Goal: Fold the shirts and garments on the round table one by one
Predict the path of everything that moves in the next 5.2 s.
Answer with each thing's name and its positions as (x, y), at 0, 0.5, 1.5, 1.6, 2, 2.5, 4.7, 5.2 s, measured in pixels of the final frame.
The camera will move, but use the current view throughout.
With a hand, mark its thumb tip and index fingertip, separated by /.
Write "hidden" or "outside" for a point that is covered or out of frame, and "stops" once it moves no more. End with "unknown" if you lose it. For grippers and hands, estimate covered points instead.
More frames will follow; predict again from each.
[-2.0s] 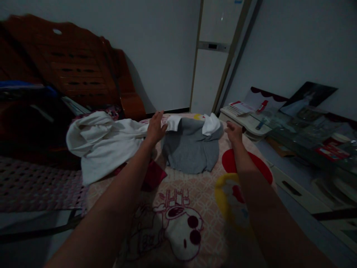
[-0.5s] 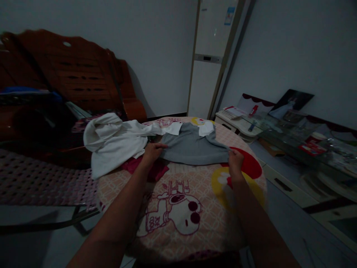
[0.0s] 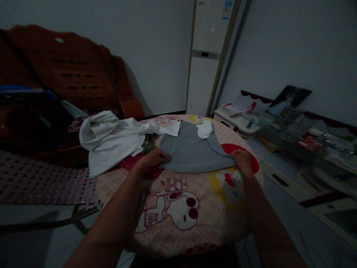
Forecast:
gray shirt with white sleeves: (192, 149) (193, 157) (200, 156) (200, 157) (198, 157) (197, 156) (202, 155) (202, 155)
left hand: (166, 163)/(169, 163) (166, 169)/(160, 174) (185, 152)/(184, 143) (185, 152)/(184, 143) (180, 146)/(179, 138) (178, 145)/(176, 139) (164, 146)/(166, 141) (165, 142)/(164, 135)
right hand: (233, 155)/(232, 155) (232, 164)/(236, 167) unknown

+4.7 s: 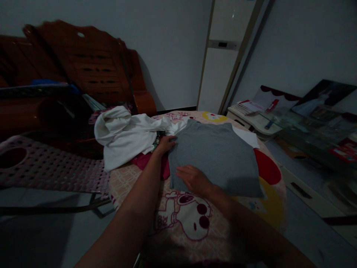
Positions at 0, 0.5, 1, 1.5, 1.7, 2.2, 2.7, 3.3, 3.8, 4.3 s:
left hand: (175, 143)/(177, 138) (176, 139)/(175, 132) (186, 125)/(186, 120) (211, 136)/(211, 126) (213, 138)/(214, 128) (208, 134)/(208, 125) (211, 150)/(208, 139) (197, 147)/(196, 139) (198, 143)/(196, 137) (196, 143)/(195, 137)
right hand: (182, 177)/(174, 176) (178, 182)/(172, 184) (196, 179)/(192, 182) (203, 180)/(198, 182) (204, 181)/(199, 182) (209, 170)/(203, 171) (219, 161)/(215, 161) (220, 162)/(216, 161) (211, 141)/(208, 144) (202, 123)/(200, 125)

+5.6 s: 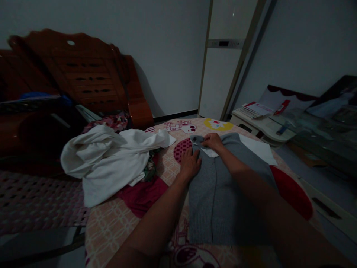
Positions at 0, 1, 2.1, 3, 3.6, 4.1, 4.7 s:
right hand: (201, 145)/(203, 142) (198, 132)/(194, 127) (232, 132)/(235, 128) (201, 141)/(207, 143) (218, 145)/(218, 146) (217, 145)/(216, 142) (223, 143)/(217, 139)

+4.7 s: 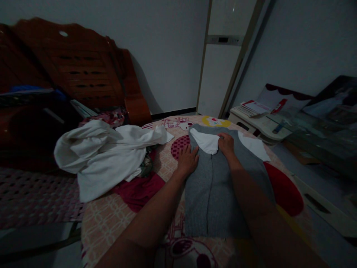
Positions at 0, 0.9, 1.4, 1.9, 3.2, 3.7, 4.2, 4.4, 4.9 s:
left hand: (198, 155)/(197, 147) (197, 156)/(196, 144) (197, 156)/(196, 145) (198, 155)/(197, 147) (198, 156)/(198, 147) (198, 157)/(198, 145) (198, 156)/(196, 146) (202, 154)/(204, 152) (216, 166)/(216, 160)
right hand: (220, 140)/(214, 137) (225, 140)/(221, 134) (226, 141)/(221, 137) (225, 144)/(220, 142) (195, 129)/(196, 128) (194, 127)/(192, 124) (211, 134)/(209, 133) (220, 141)/(221, 141) (221, 142)/(220, 142)

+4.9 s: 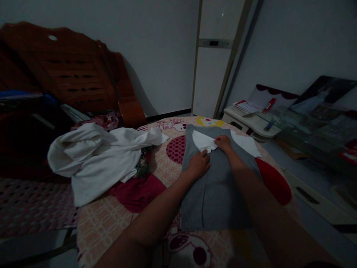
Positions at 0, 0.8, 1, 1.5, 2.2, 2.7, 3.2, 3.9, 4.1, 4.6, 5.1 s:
left hand: (210, 164)/(210, 158) (206, 159)/(211, 155) (207, 158)/(209, 159) (208, 154)/(208, 155) (206, 157)/(208, 157) (209, 156)/(208, 157) (191, 150)/(190, 142) (206, 161)/(208, 150) stops
right hand: (215, 141)/(214, 141) (213, 133)/(212, 137) (211, 134)/(211, 138) (210, 136)/(210, 139) (210, 137)/(211, 137) (197, 143)/(193, 140) (194, 145)/(192, 139) (218, 140)/(215, 138) (249, 142)/(248, 141) unknown

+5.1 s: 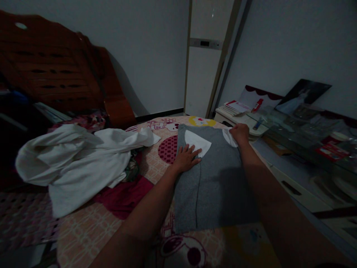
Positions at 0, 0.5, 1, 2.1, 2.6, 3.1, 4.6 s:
gray shirt with white sleeves: (212, 171) (201, 171) (201, 170) (201, 170) (203, 171) (201, 171) (198, 150)
left hand: (200, 160)/(201, 150) (191, 147)/(187, 137) (190, 150)/(194, 144) (190, 148)/(192, 146) (187, 157)/(191, 152) (196, 232)/(197, 213) (179, 142)/(180, 134)
right hand: (232, 130)/(232, 129) (210, 132)/(207, 134) (204, 188)/(206, 174) (224, 202)/(220, 200) (224, 200)/(219, 198) (226, 223)/(216, 215) (214, 144)/(211, 137)

